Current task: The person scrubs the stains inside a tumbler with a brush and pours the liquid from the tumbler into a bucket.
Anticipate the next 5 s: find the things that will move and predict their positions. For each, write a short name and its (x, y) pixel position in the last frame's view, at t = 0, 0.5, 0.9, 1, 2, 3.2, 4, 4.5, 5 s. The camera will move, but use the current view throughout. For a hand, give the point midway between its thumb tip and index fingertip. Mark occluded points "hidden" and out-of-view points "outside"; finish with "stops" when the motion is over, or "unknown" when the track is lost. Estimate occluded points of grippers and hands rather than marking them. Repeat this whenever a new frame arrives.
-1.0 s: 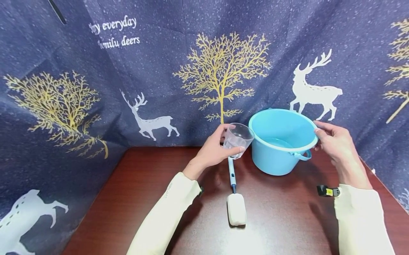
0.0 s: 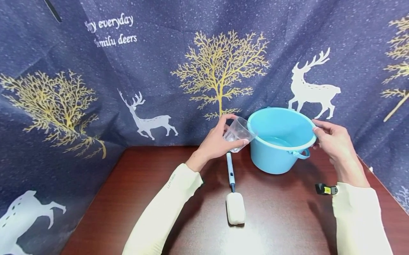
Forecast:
clear glass tumbler: (239, 135) (240, 133) (241, 132) (241, 132) (242, 130) (244, 128) (244, 127) stops
left hand: (241, 129) (242, 127) (244, 126) (244, 126) (247, 124) (248, 122) stops

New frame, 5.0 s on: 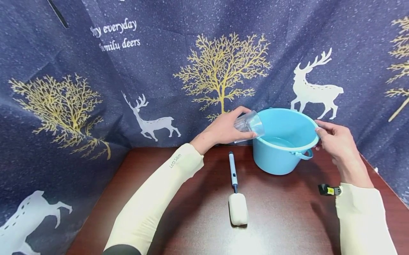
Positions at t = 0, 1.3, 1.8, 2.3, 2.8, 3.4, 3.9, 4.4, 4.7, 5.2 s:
clear glass tumbler: (248, 126) (253, 124) (255, 124) (257, 124) (258, 123) (260, 123) (260, 124) (254, 127) (252, 128) (247, 132)
left hand: (253, 122) (257, 122) (258, 121) (260, 120) (262, 120) (264, 121) (264, 121) (259, 124) (256, 124) (247, 129)

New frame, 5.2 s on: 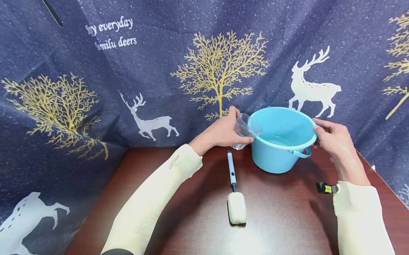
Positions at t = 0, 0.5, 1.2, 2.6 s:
clear glass tumbler: (245, 131) (233, 140) (218, 156) (208, 168)
left hand: (245, 128) (232, 138) (219, 156) (209, 169)

